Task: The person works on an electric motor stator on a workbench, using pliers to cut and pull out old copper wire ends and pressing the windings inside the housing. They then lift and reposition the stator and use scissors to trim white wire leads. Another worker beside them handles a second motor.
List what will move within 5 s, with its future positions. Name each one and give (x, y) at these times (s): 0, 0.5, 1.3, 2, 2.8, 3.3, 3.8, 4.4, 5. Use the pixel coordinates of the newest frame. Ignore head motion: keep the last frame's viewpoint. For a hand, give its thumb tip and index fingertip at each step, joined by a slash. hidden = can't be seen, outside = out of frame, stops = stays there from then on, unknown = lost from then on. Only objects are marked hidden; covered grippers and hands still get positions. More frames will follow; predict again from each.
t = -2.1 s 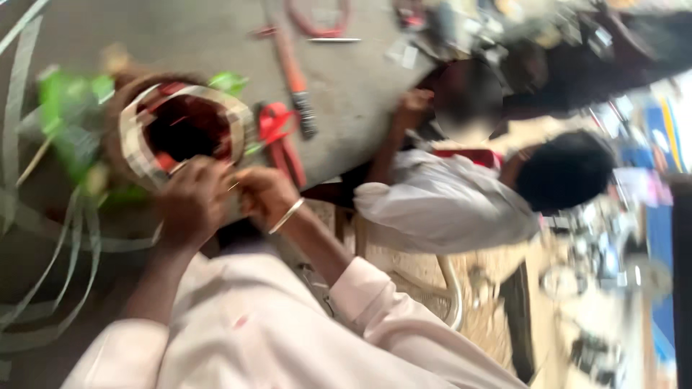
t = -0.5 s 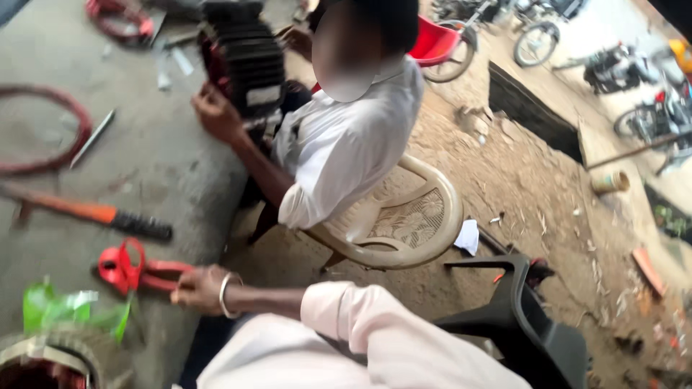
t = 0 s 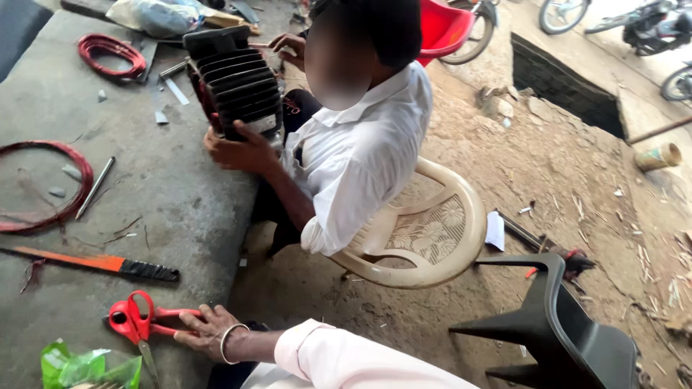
red-handled pliers: (157, 321) (151, 312) (189, 373) outside outside (181, 388) (186, 388) outside (206, 385)
right hand: (197, 348)/(167, 335) (183, 326)/(182, 323) (242, 354)/(208, 352) outside/(213, 373) (229, 382)/(238, 380) (232, 369)/(203, 366) (229, 378)/(210, 368) (217, 381)/outside (246, 365)/(253, 364)

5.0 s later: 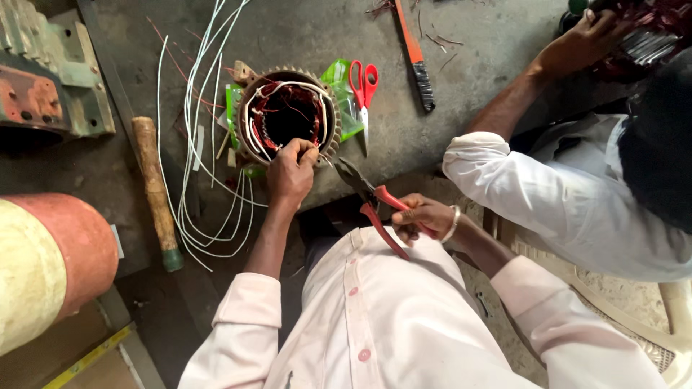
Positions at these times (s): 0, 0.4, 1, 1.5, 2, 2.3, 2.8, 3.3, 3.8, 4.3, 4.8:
red-handled pliers: (370, 197) (400, 162) (374, 174) (340, 168) (338, 166) (342, 170) (359, 177) (359, 180) (357, 184) (362, 174) (364, 178)
right hand: (392, 220)/(392, 224) (412, 212)/(402, 208) (379, 220)/(365, 206) (350, 206)/(346, 173) (351, 198)/(344, 176) (349, 191)/(352, 182) (373, 204)/(369, 180) (371, 208)/(367, 188) (367, 209)/(372, 201) (378, 200)/(384, 189) (379, 211)/(381, 204)

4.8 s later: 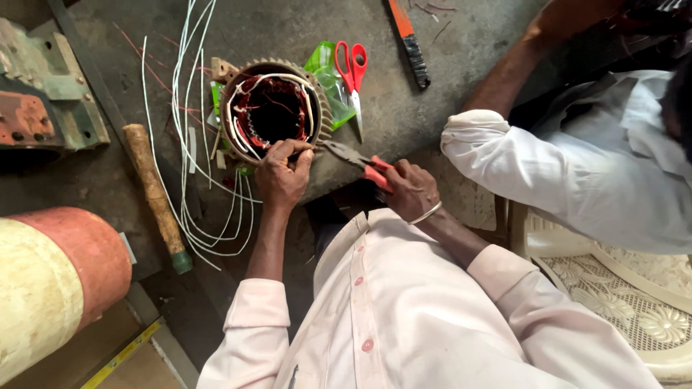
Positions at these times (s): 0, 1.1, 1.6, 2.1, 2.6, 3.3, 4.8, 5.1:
red-handled pliers: (362, 163) (356, 164) (355, 189) (357, 184) (406, 186) (353, 173) (377, 102) (377, 102)
left hand: (309, 150)/(309, 146) (303, 147)/(290, 150) (304, 146)/(293, 158) (304, 148)/(304, 150) (304, 147)/(299, 154) (306, 148)/(294, 160) (290, 163)/(284, 148) (286, 155)/(285, 150)
right hand: (380, 195)/(381, 188) (384, 188)/(369, 167) (393, 210)/(357, 191) (387, 189)/(387, 207) (429, 204)/(428, 213) (382, 201)/(377, 183) (364, 154)/(362, 132) (308, 156)/(296, 143)

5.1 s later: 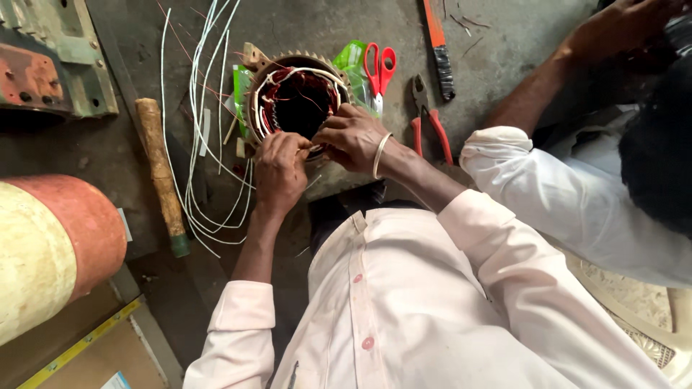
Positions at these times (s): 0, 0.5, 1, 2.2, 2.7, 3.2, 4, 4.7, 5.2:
brown motor stator with copper windings: (299, 106) (298, 107) (299, 104) (300, 108) (300, 108) (300, 107) (298, 98) (276, 98) (279, 89)
green plastic bag: (355, 73) (355, 73) (355, 73) (355, 73) (355, 73) (355, 73) (355, 73) (355, 73) (336, 151)
left hand: (305, 151)/(304, 146) (305, 141)/(303, 139) (314, 134)/(311, 135) (296, 145)/(300, 133) (287, 150)/(300, 140) (282, 140)/(279, 126) (252, 72)/(213, 59) (248, 165)/(263, 174) (290, 134)/(305, 133)
right hand: (326, 155)/(316, 140) (329, 138)/(323, 132) (342, 129)/(319, 119) (342, 126)/(331, 124) (345, 129)/(346, 126) (337, 88)/(331, 80) (335, 85)/(339, 42) (321, 182)/(306, 141) (297, 150)/(300, 105)

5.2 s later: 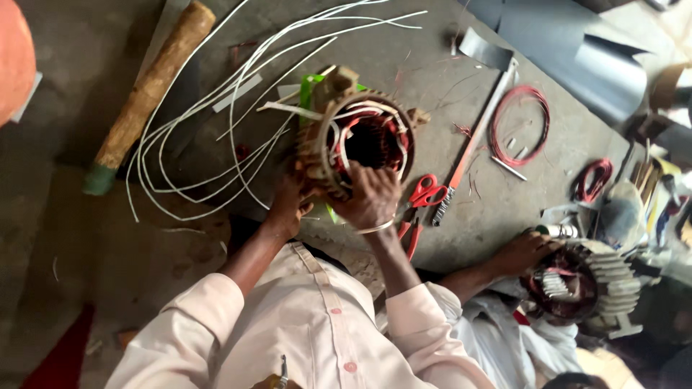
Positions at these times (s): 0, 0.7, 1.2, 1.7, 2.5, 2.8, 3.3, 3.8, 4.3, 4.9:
brown motor stator with copper windings: (357, 146) (366, 93) (375, 83) (371, 89) (363, 137) (364, 137) (356, 153) stops
green plastic bag: (324, 200) (352, 183) (352, 182) (326, 183) (331, 219) stops
left hand: (303, 160)/(311, 166) (344, 162)/(329, 171) (328, 192)/(315, 174) (308, 132)/(295, 145) (282, 171)/(276, 169) (321, 113)/(295, 89) (334, 105)/(326, 89) (332, 189)/(337, 183) (327, 198)/(333, 191) (333, 185)/(338, 183)
right hand: (315, 190)/(351, 162) (375, 105)/(395, 78) (390, 79)/(401, 53) (373, 96)/(397, 73) (342, 195)/(369, 158) (453, 84)/(430, 67) (398, 173)/(426, 156) (346, 198)/(352, 186) (346, 199)/(355, 192) (346, 191)/(349, 187)

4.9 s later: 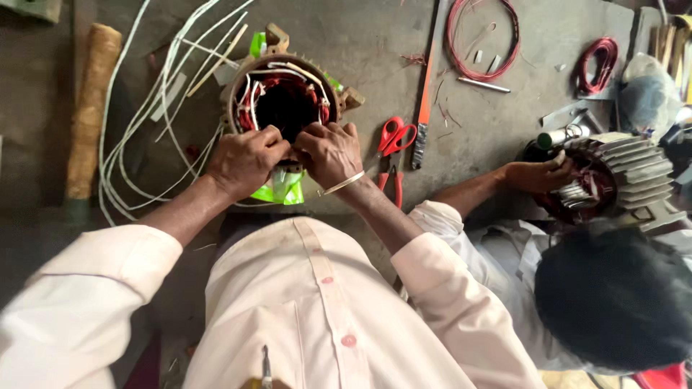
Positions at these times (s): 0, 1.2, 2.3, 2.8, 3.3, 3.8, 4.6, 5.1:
brown motor stator with copper windings: (283, 108) (286, 113) (286, 113) (292, 117) (291, 114) (297, 115) (295, 113) (289, 101)
left hand: (281, 151)/(285, 148) (315, 196)/(320, 164) (228, 157)/(241, 147) (307, 97)/(313, 85) (286, 21)/(292, 28) (309, 78)/(305, 66) (278, 158)/(293, 132) (307, 143)/(306, 131)
right hand: (296, 153)/(296, 148) (347, 187)/(357, 167) (402, 91)/(395, 102) (487, 137)/(479, 146) (344, 121)/(342, 104) (315, 99)/(321, 91) (395, 117)/(391, 110) (303, 162)/(321, 142)

